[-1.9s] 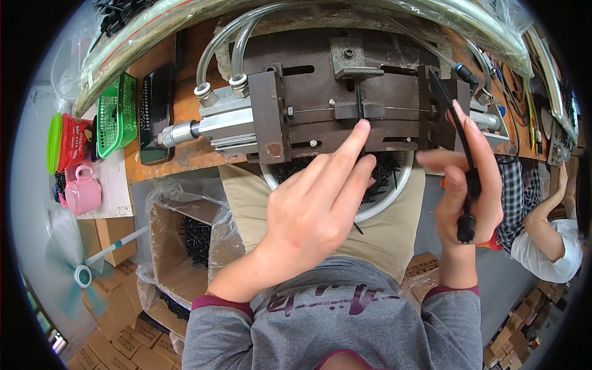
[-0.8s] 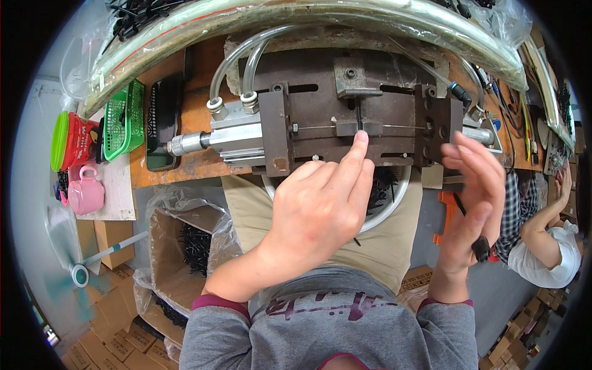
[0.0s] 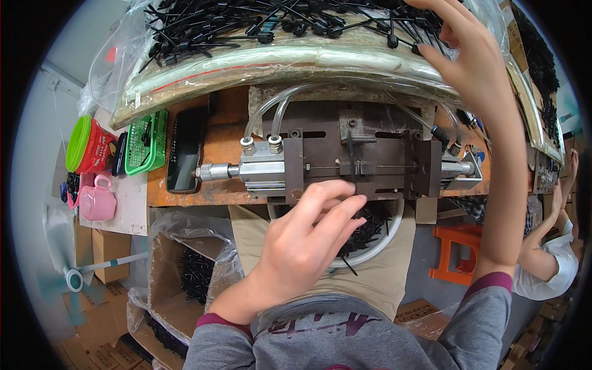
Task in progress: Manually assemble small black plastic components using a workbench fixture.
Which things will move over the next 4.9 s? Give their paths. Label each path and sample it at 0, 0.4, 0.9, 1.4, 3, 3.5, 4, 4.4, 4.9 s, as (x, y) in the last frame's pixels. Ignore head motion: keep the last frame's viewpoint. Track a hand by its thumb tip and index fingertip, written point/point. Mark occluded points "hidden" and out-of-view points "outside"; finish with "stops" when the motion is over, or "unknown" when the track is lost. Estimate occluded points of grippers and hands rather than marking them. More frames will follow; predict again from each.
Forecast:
black plastic stem with knob: hidden hidden hidden (469, 111) (401, 183) (357, 161) (370, 176) hidden hidden
black plastic stem with knob: hidden hidden hidden hidden hidden hidden (374, 77) (353, 169) (355, 159)
left hand: (357, 224)/(358, 201) (356, 214)/(358, 200) (371, 217)/(369, 190) (374, 241)/(390, 207) (354, 221)/(357, 196) (339, 35)/(333, 31) (372, 135)/(374, 104) (352, 233)/(355, 215) (353, 215)/(356, 200)
right hand: (423, 47)/(408, 6) (395, 36)/(384, 19) outside (457, 99)/(432, 96) (392, 228)/(403, 207) (364, 211)/(363, 206) (401, 33)/(426, 28) (391, 32)/(398, 16) (405, 24)/(413, 18)

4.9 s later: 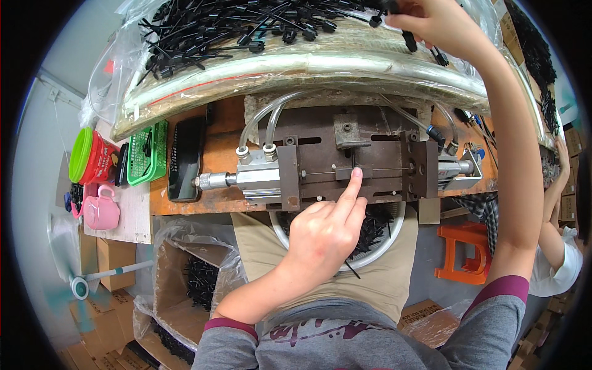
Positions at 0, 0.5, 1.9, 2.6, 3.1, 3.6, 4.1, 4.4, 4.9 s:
black plastic stem with knob: (353, 163) (357, 176) hidden hidden hidden hidden hidden hidden hidden
black plastic stem with knob: hidden (406, 147) (356, 175) (355, 188) hidden hidden hidden hidden hidden
black plastic stem with knob: hidden hidden (423, 186) (383, 198) (356, 163) hidden hidden hidden hidden
black plastic stem with knob: hidden hidden (439, 180) (432, 182) (423, 202) (355, 171) (355, 165) (355, 194) hidden
black plastic stem with knob: hidden hidden hidden hidden hidden (308, 34) (318, 36) (326, 103) (355, 174)
left hand: (354, 219)/(356, 204) (374, 204)/(336, 105) (353, 232)/(358, 214) (363, 249)/(373, 228) (355, 222)/(358, 203) (310, 41)/(303, 33) (328, 42)/(315, 36) (338, 158)/(333, 129) (360, 236)/(357, 218)
right hand: (399, 24)/(406, 18) (407, 131)/(405, 124) (420, 184)/(415, 167) (424, 179)/(405, 176) (420, 239)/(435, 202) (359, 227)/(364, 215) (361, 218)/(369, 207) (315, 20)/(318, 1) (339, 28)/(319, 15)

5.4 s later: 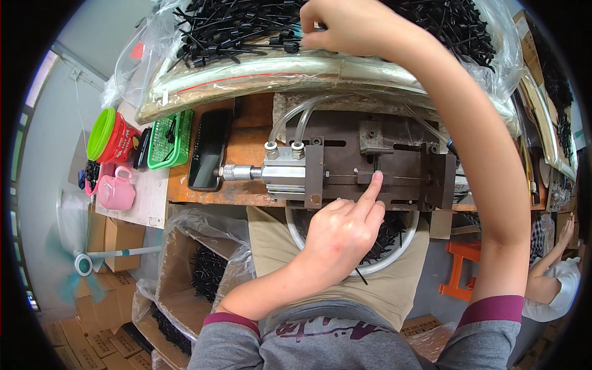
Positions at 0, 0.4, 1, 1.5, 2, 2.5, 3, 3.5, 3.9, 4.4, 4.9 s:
black plastic stem with knob: hidden hidden (372, 184) (377, 172) (376, 188) hidden hidden hidden hidden hidden hidden
black plastic stem with knob: hidden hidden (426, 223) (448, 218) (422, 234) (389, 245) (381, 246) (392, 250) (393, 249) (391, 249) (387, 249)
left hand: (373, 223)/(373, 212) (380, 224)/(383, 198) (373, 244)/(378, 220) (374, 224)/(377, 208) (384, 272)/(398, 247) (367, 294)/(371, 264) (361, 283)/(367, 266) (367, 301)/(374, 277) (366, 298)/(372, 276) (363, 297)/(369, 275) (361, 296)/(367, 274)
right hand: (314, 37)/(317, 31) (361, 35)/(359, 21) (440, 208)/(437, 183) (451, 224)/(462, 218) (414, 238)/(419, 230) (420, 207)/(390, 208) (402, 208)/(386, 216) (422, 210)/(400, 219) (422, 211)/(401, 220) (418, 212)/(397, 217) (406, 222)/(391, 221)

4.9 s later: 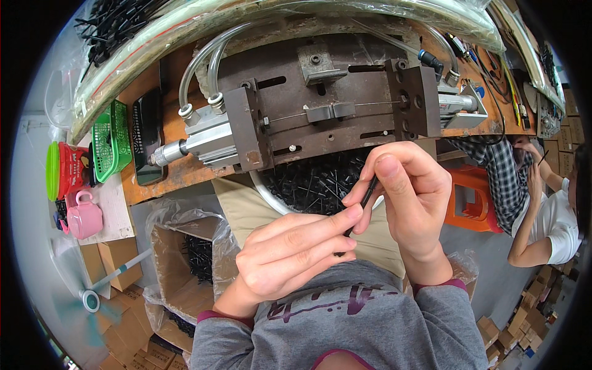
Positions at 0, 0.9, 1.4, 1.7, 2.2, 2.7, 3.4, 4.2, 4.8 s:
black plastic stem with knob: (364, 202) (356, 201) (329, 119) (331, 104) (331, 102) hidden hidden hidden hidden
black plastic stem with knob: hidden hidden hidden hidden hidden (348, 136) (331, 106) hidden hidden
black plastic stem with knob: hidden hidden hidden hidden hidden hidden outside (331, 106) (332, 124)
black plastic stem with knob: hidden hidden hidden hidden hidden hidden hidden (370, 126) (372, 178)
left hand: (346, 261)/(346, 236) (347, 237)/(349, 212) (344, 195)/(337, 171) (342, 169)/(338, 152) (339, 169)/(339, 149) outside outside (335, 175)/(333, 154) (360, 192)/(360, 179)
right hand: (380, 162)/(360, 164) (363, 158)/(365, 152) (362, 34)/outside outside outside (358, 181)/(356, 163) (349, 169)/(343, 150) (373, 183)/(373, 156) (371, 235)/(377, 210)

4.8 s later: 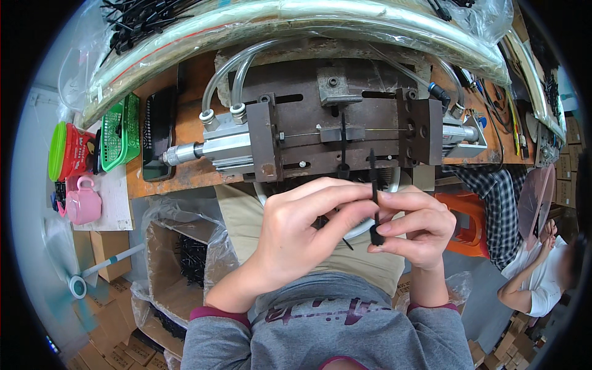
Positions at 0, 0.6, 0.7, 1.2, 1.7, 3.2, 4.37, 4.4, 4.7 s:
black plastic stem with knob: hidden hidden hidden hidden hidden hidden (349, 145) (346, 140) (343, 125)
bunch of black plastic stems: hidden hidden hidden outside outside (448, 141) (459, 157) (458, 159) (447, 186)
left hand: (363, 211)/(364, 199) (350, 230)/(344, 201) (349, 232)/(344, 197) (355, 254)/(356, 217) (353, 261)/(356, 218) (347, 206)/(348, 179) (354, 225)/(358, 200) (351, 217)/(354, 194) (346, 192)/(349, 170)
right hand: (369, 252)/(377, 229) outside outside outside outside (442, 122)/(433, 114) (452, 147)/(456, 135) (446, 152)/(457, 139) (424, 169)/(438, 157)

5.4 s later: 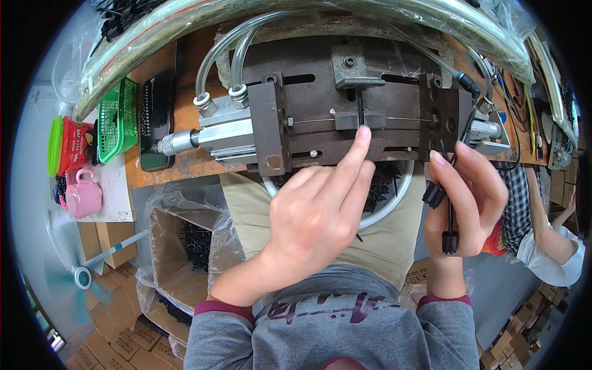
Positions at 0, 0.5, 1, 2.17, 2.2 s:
black plastic stem with knob: (361, 116) (363, 134) hidden hidden hidden
black plastic stem with knob: (451, 159) (401, 165) (365, 125) (362, 117) (362, 117)
bunch of black plastic stems: (450, 217) (416, 238) (482, 187) (421, 154) (416, 154)
left hand: (356, 187)/(364, 167) (395, 234)/(405, 196) (363, 191)/(371, 167) (354, 193)/(359, 165) (356, 191)/(360, 166)
right hand: (435, 171)/(431, 154) (398, 207)/(402, 175) (462, 266)/(491, 134) (401, 195)/(412, 176) (399, 194)/(408, 174)

